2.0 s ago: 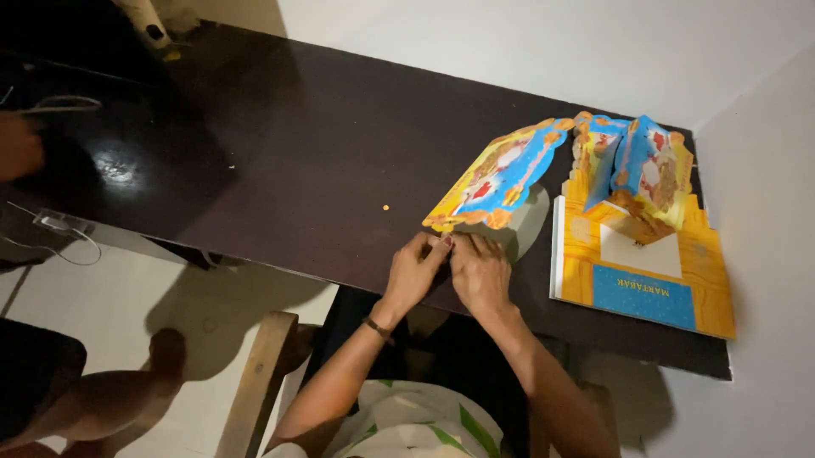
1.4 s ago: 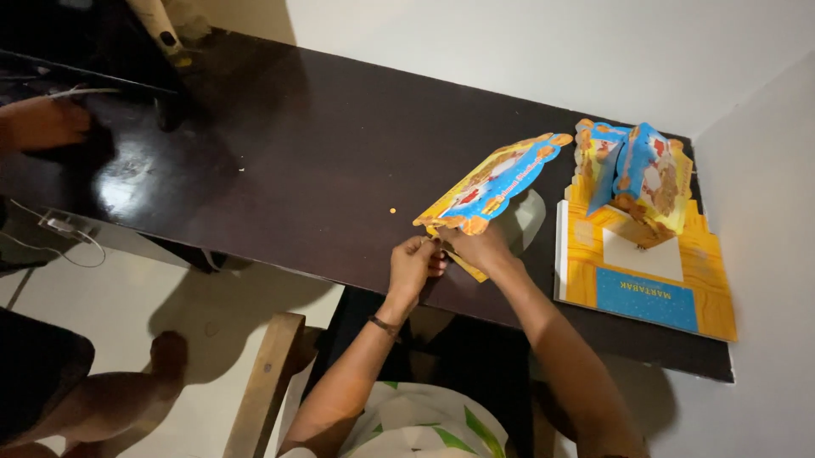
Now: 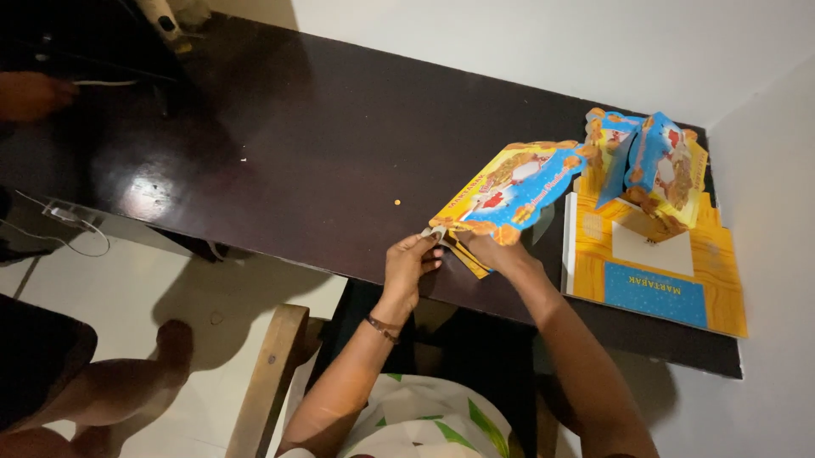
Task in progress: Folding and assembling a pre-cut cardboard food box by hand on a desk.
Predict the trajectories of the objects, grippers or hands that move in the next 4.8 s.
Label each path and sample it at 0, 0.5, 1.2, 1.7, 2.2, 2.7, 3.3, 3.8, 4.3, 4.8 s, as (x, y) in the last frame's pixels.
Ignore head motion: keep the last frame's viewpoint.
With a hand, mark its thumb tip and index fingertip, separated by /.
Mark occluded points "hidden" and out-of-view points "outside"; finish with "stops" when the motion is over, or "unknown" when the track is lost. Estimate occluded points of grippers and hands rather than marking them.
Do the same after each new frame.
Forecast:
yellow and blue cardboard martabak box: (507, 204) (508, 201) (512, 206) (510, 212) (515, 220) (516, 222) (517, 225) (521, 234) (518, 231) (512, 230)
left hand: (439, 237)/(440, 241) (442, 232)/(442, 241) (443, 233)/(440, 241) (440, 234)/(436, 242) (444, 231)/(438, 239) (441, 229)/(439, 234) (440, 226)/(438, 234) (440, 230)/(436, 239) (430, 225)/(433, 236) (417, 239)/(428, 237)
right hand: (455, 233)/(464, 213) (461, 235)/(462, 218) (456, 232)/(467, 216) (453, 231)/(457, 223) (456, 238)/(459, 232) (492, 278)/(490, 269) (492, 288)/(489, 279) (492, 291)/(488, 283) (489, 289)/(484, 282) (446, 236)/(444, 235)

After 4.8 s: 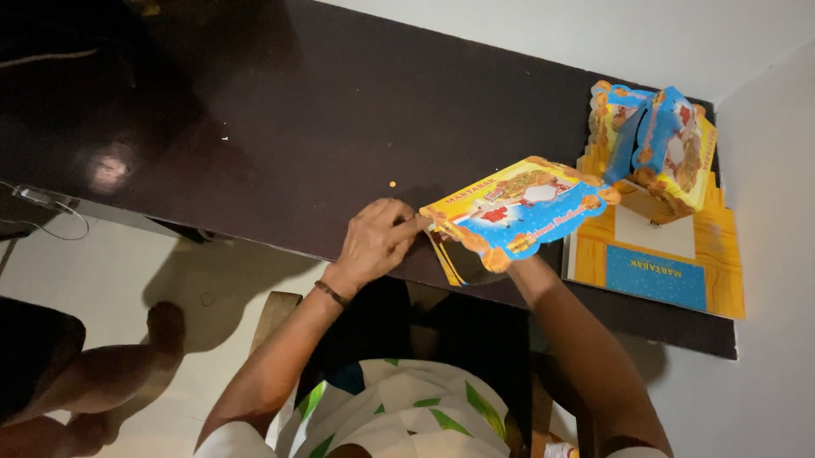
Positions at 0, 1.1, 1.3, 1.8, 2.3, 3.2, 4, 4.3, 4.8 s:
yellow and blue cardboard martabak box: (512, 216) (497, 216) (497, 215) (495, 216) (495, 216) (494, 216) (491, 216) (495, 219) (493, 223)
left hand: (413, 227)/(425, 225) (417, 230)/(423, 226) (416, 231)/(422, 228) (417, 233)/(423, 229) (419, 233)/(422, 229) (421, 233)/(425, 229) (417, 229)/(418, 231) (412, 236)/(409, 235) (409, 257)/(414, 251)
right hand: (442, 221)/(439, 219) (439, 215)/(442, 211) (436, 222)/(440, 214) (433, 224)/(438, 219) (436, 226)/(437, 219) (446, 239)/(452, 237) (507, 221)/(493, 211) (526, 231)/(516, 234) (526, 220)/(524, 235)

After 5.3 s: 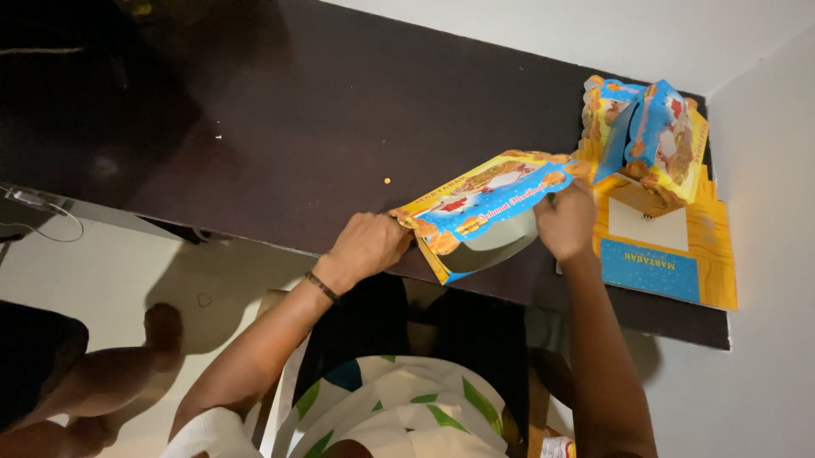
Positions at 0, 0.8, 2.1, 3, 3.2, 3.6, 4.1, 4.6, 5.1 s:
yellow and blue cardboard martabak box: (481, 214) (454, 218) (452, 217) (451, 224) (451, 224) (451, 220) (456, 192) (458, 186) (456, 184)
left hand: (409, 239)/(393, 244) (392, 212)/(387, 202) (381, 194)/(389, 178) (363, 207)/(373, 169) (352, 211)/(357, 177) (379, 212)/(390, 190) (397, 155)/(396, 156) (409, 143)/(405, 144) (390, 149)/(408, 148)
right hand: (541, 194)/(548, 203) (505, 216)/(503, 204) (516, 212)/(524, 188) (502, 236)/(538, 190) (535, 227)/(542, 201) (514, 227)/(520, 199) (537, 170)/(538, 196) (519, 173)/(514, 186) (527, 187)/(510, 184)

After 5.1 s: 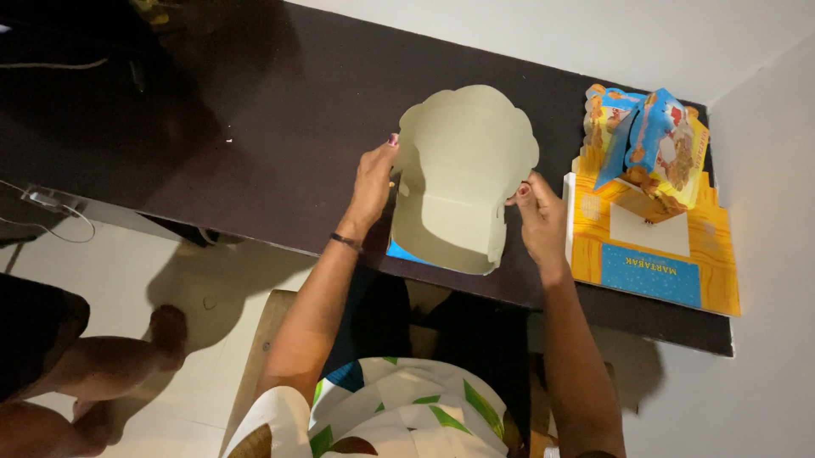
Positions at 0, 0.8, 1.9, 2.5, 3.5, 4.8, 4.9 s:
yellow and blue cardboard martabak box: (458, 186) (452, 195) (457, 203) (449, 195) (450, 195) (451, 190) (453, 189)
left hand: (394, 150)/(411, 150) (410, 136)/(416, 152) (407, 157)/(413, 160) (406, 153)/(413, 147) (411, 124)/(416, 136) (409, 156)/(414, 146) (414, 150)/(416, 137)
right hand: (527, 187)/(511, 184) (501, 179)/(492, 175) (516, 163)/(505, 181) (524, 146)/(516, 161) (526, 157)/(518, 169) (504, 184)/(499, 185) (508, 178)/(502, 180)

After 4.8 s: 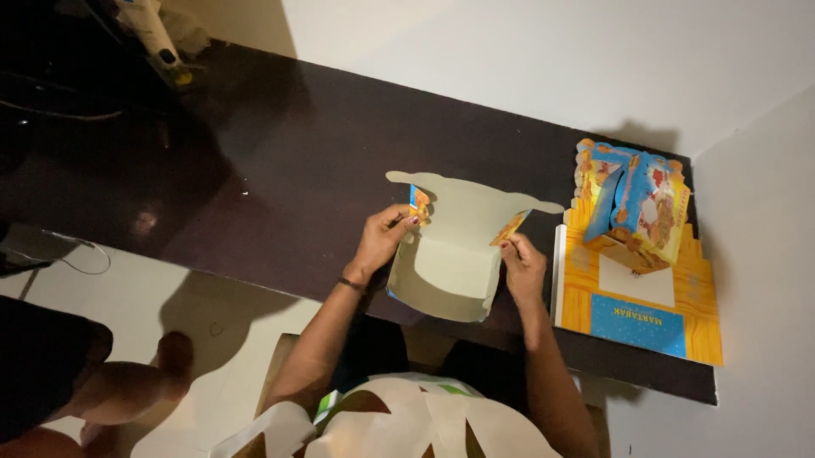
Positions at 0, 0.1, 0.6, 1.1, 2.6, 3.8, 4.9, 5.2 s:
left hand: (416, 219)/(421, 209) (421, 214)/(423, 203) (432, 196)/(432, 184) (438, 195)/(437, 193) (425, 192)/(424, 184) (428, 185)/(436, 163) (431, 177)/(444, 150) (422, 185)/(420, 177)
right hand: (503, 242)/(499, 242) (506, 238)/(501, 238) (519, 219)/(521, 224) (520, 217)/(520, 233) (513, 215)/(520, 222) (525, 204)/(535, 183) (525, 196)/(515, 188) (525, 196)/(514, 182)

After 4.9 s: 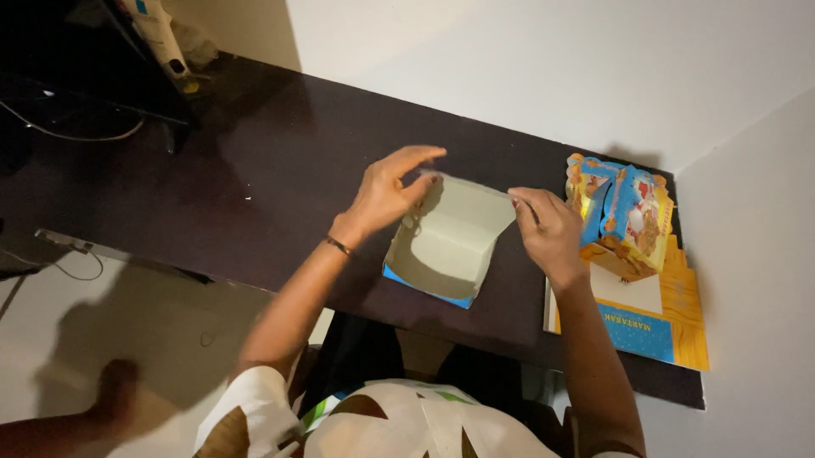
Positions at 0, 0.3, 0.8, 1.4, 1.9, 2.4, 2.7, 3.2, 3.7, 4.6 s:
left hand: (431, 180)/(444, 154) (422, 188)/(420, 180) (447, 209)/(452, 200) (425, 182)/(427, 170) (412, 179)/(415, 175) (409, 184)/(415, 177) (405, 204)/(418, 197) (410, 207)/(416, 201) (409, 208)/(416, 203) (417, 198)/(409, 177)
right hand: (519, 200)/(509, 192) (519, 200)/(509, 186) (504, 218)/(495, 202) (519, 224)/(506, 209) (543, 218)/(562, 186) (495, 238)/(496, 232) (496, 236)/(496, 228) (496, 232)/(494, 231) (515, 218)/(509, 219) (519, 219)/(521, 222)

